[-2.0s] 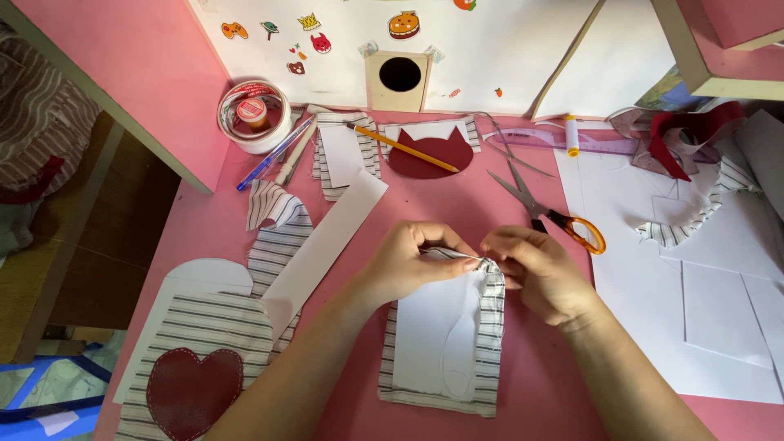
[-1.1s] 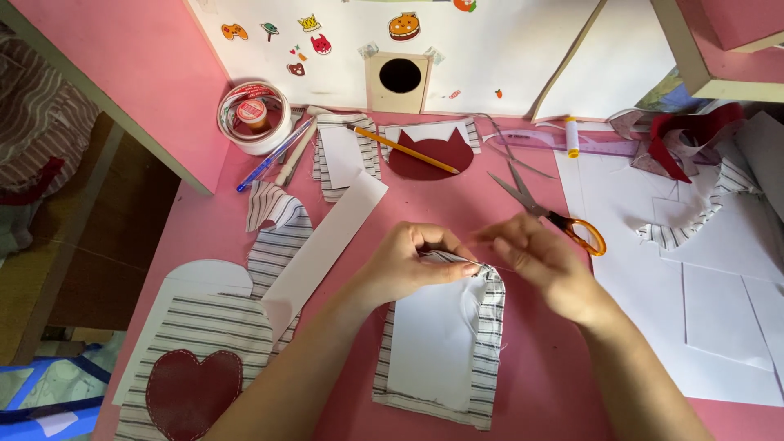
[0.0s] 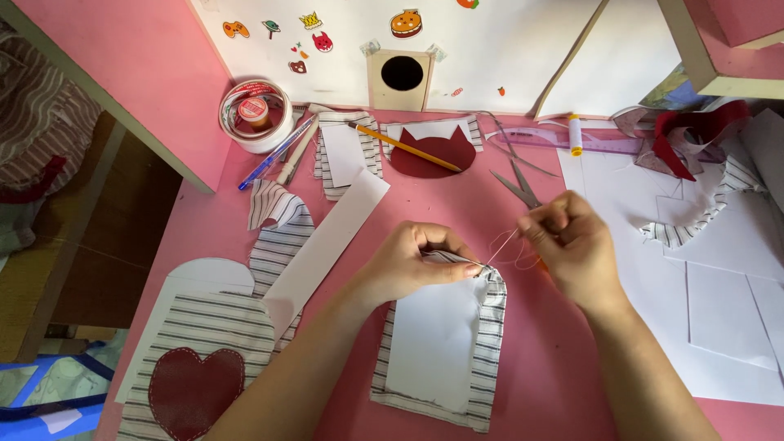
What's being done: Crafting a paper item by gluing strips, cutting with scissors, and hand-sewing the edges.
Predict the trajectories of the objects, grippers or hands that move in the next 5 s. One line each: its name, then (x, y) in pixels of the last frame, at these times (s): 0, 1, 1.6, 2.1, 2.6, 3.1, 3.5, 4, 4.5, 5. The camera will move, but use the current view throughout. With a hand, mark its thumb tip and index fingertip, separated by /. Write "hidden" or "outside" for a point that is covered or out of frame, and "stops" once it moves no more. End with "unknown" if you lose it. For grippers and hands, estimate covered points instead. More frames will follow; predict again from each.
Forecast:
white paper panel with striped fabric edging: (439, 341) (437, 345) (439, 325) (449, 305) (461, 307) (453, 337) (465, 320) (462, 313) (461, 312) (457, 310)
sewing needle with white thread: (523, 224) (597, 197) (519, 230) (527, 223) (529, 221) (524, 228) (530, 225) (530, 219) (532, 221) (505, 226)
left hand: (474, 272)/(473, 262) (477, 277)/(474, 269) (474, 268)/(472, 252) (456, 238)/(453, 223) (453, 240)/(454, 248) (459, 230)/(459, 257) (472, 241)/(471, 248) (468, 249)/(471, 241) (479, 235)/(476, 231) (477, 240)/(472, 230)
right hand: (522, 218)/(552, 227) (607, 188)/(629, 205) (478, 267)/(521, 260) (487, 250)/(527, 244) (492, 247)/(533, 241) (478, 274)/(524, 257) (483, 258)/(525, 247) (482, 249)/(527, 240) (477, 250)/(530, 240) (507, 228)/(542, 228)

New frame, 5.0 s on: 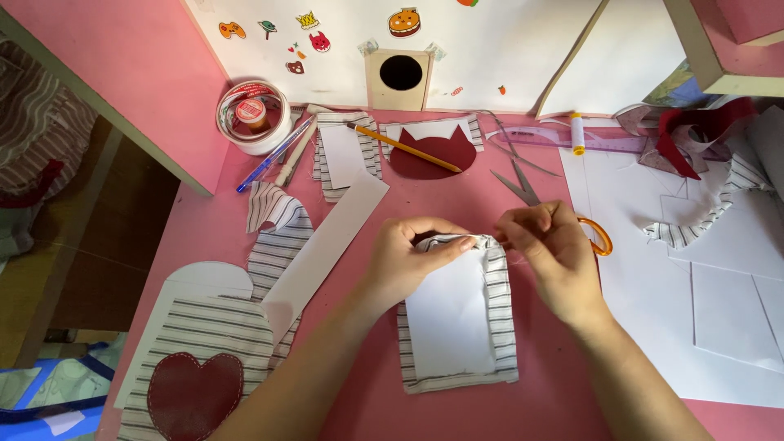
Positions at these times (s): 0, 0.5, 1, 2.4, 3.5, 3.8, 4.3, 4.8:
white paper panel with striped fabric edging: (456, 314) (456, 316) (453, 323) (452, 322) (458, 325) (456, 329) stops
sewing needle with white thread: (505, 228) (532, 223) (511, 235) (485, 244) (496, 254) stops
left hand: (476, 243)/(471, 232) (477, 250)/(474, 238) (480, 259)/(477, 248) (481, 252)/(477, 245) (481, 262)/(478, 253) stops
right hand: (507, 230)/(543, 230) (489, 258)/(539, 244) (514, 232)/(500, 214) (489, 250)/(492, 251) stops

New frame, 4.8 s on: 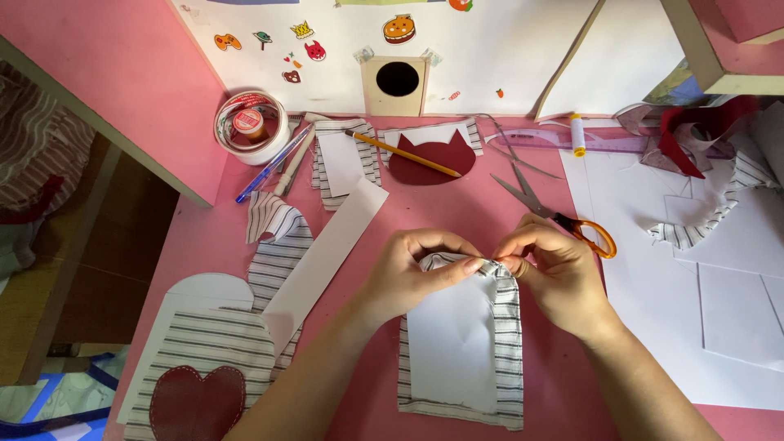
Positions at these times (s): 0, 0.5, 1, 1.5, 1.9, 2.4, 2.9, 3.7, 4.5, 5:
white paper panel with striped fabric edging: (461, 341) (456, 345) (451, 350) (442, 346) stops
sewing needle with white thread: (494, 260) (492, 262) (490, 266) (481, 261) (476, 257) (474, 262) (471, 263) (471, 261) (476, 258) (477, 256)
left hand: (478, 269)/(479, 258) (479, 272)/(478, 262) (479, 273)/(478, 268) (474, 268)/(470, 261) (468, 264)/(466, 258) (466, 268)/(467, 263) (463, 266)/(464, 259) (461, 268)/(465, 262) (469, 265)/(467, 260) (472, 260)/(468, 254)
right hand: (493, 259)/(494, 255) (490, 259)/(492, 260) (490, 264)/(489, 264) (484, 263)/(483, 260) (481, 263)/(476, 263) (480, 264)/(473, 267) (482, 266)/(469, 268) (482, 266)/(470, 267) (485, 267)/(472, 266) (487, 263)/(472, 257)

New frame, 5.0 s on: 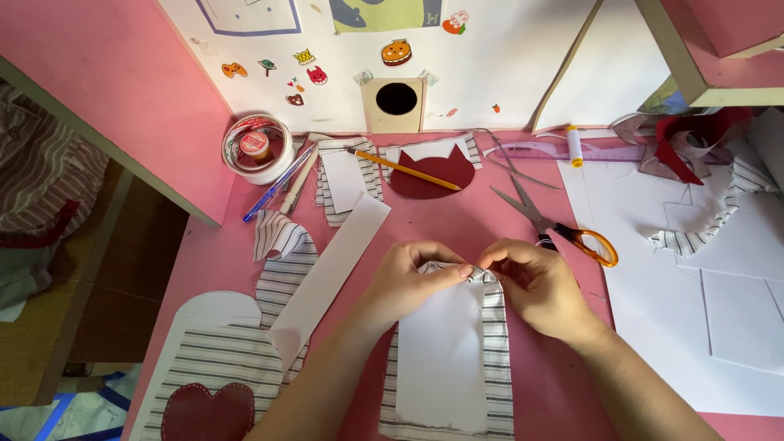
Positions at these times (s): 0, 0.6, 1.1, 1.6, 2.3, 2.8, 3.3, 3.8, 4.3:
white paper panel with striped fabric edging: (446, 355) (385, 332) (410, 340) (462, 353) (456, 354) (455, 352) (455, 351) (458, 344) (460, 332)
sewing needle with white thread: (478, 268) (401, 222) (403, 231) (479, 270) hidden hidden hidden (476, 267) (519, 240)
left hand: (472, 272)/(468, 266) (396, 226)/(398, 235) (413, 232)/(409, 241) (481, 273)/(475, 273) (473, 279)/(469, 275) (472, 277)/(468, 272) (473, 275)/(471, 274) (468, 272)/(469, 267) (470, 262)/(467, 254)
right hand: (487, 274)/(472, 269) (528, 233)/(503, 247) (550, 215)/(546, 217) (484, 282)/(485, 267) unknown

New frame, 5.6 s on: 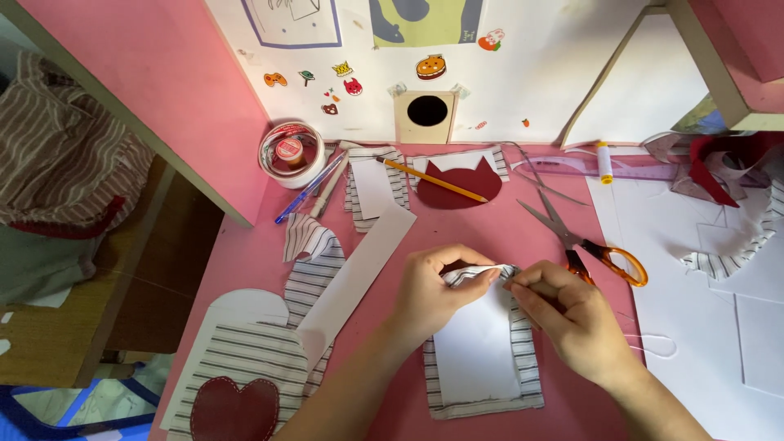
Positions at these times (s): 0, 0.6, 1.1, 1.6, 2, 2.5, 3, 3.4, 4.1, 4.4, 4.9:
white paper panel with striped fabric edging: (481, 342) (485, 347) (484, 341) (453, 295) (433, 269) (436, 263) (469, 358) (474, 372) stops
sewing needle with white thread: (508, 282) (508, 281) (508, 278) (502, 290) (510, 285) (520, 278) (529, 272) (520, 295) (524, 283) (641, 225) (576, 246)
left hand: (496, 274)/(492, 268) (494, 278)/(494, 278) (488, 273)/(490, 270) (439, 233)/(434, 230) (399, 212)/(395, 211) (393, 207)/(388, 206) (486, 280)/(477, 266) (511, 311)/(511, 299) (509, 311)/(507, 300) stops
right hand: (519, 292)/(514, 300) (516, 291)/(513, 300) (515, 288)/(509, 298) (512, 296)/(502, 303) (557, 279)/(548, 280) (516, 370)/(515, 356) (542, 275)/(530, 271) (515, 292)/(510, 294) (533, 269)/(525, 276) (652, 228)/(646, 223) (588, 246)/(576, 256)

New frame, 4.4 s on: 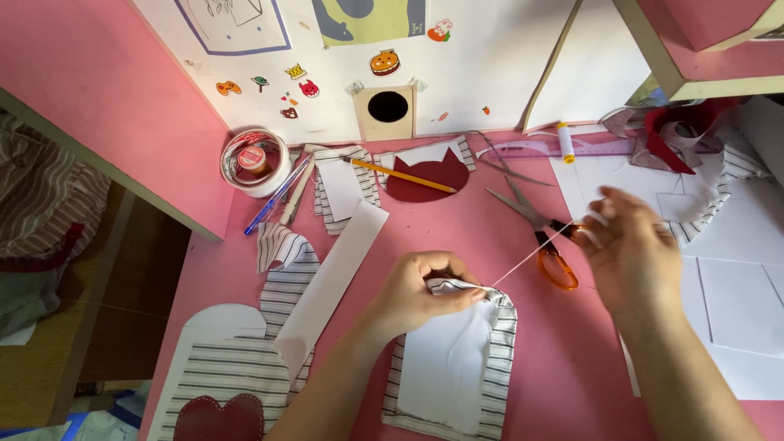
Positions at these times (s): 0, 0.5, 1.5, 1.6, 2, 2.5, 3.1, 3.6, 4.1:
white paper panel with striped fabric edging: (450, 361) (450, 362) (448, 363) (448, 365) (449, 366) (445, 368) (456, 352) (463, 343) (464, 340)
sewing needle with white thread: (600, 200) (542, 227) (520, 247) (505, 261) (591, 208) (619, 200) (513, 256) (521, 252) (524, 250)
left hand: (482, 296)/(472, 291) (483, 297)/(475, 291) (483, 304)/(480, 291) (483, 303)/(482, 289) (485, 301)/(478, 296) (481, 302)/(477, 297) (480, 287)/(475, 273) (475, 267)/(471, 271) (476, 273)/(470, 265)
right hand: (611, 202)/(605, 197) (552, 226)/(542, 237) (516, 246)/(541, 254) (494, 277)/(520, 281) (591, 206)/(614, 220) (624, 195)/(648, 216) (487, 289)/(503, 277) (489, 280)/(527, 276) (489, 274)/(523, 268)

